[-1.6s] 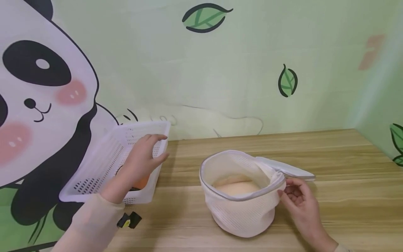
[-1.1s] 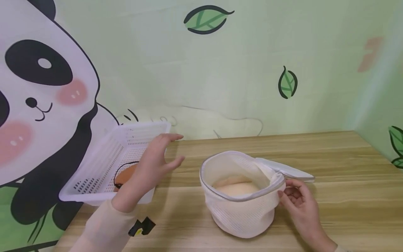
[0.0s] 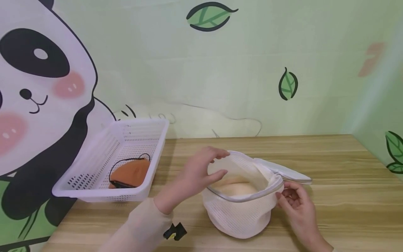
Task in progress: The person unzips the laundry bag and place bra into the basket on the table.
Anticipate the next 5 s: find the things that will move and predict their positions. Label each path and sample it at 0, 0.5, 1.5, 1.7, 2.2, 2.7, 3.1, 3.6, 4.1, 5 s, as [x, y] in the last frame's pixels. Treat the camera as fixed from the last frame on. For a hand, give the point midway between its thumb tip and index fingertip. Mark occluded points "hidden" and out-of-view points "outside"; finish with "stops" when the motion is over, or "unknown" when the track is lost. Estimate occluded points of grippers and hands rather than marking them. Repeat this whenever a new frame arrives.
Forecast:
beige bra: [235, 188] [235, 188] [235, 188] [235, 188] [242, 189] [243, 191] [244, 194] [246, 193] [246, 188] [247, 182]
left hand: [223, 160] [236, 169] [231, 180] [232, 182] [234, 185] [236, 187] [236, 194] [233, 193] [233, 188] [231, 182]

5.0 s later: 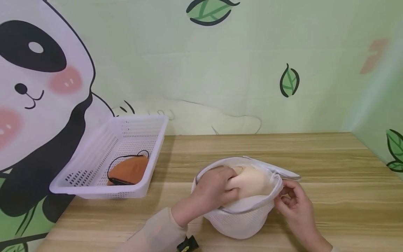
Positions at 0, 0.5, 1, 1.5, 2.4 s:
beige bra: [249, 183] [251, 179] [248, 167] [238, 139] [163, 104]
left hand: [231, 180] [228, 175] [225, 158] [214, 131] [150, 96]

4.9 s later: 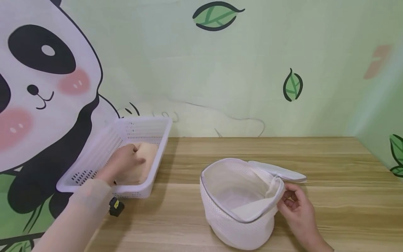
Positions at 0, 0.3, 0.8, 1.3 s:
left hand: [144, 153] [145, 151] [145, 151] [144, 144]

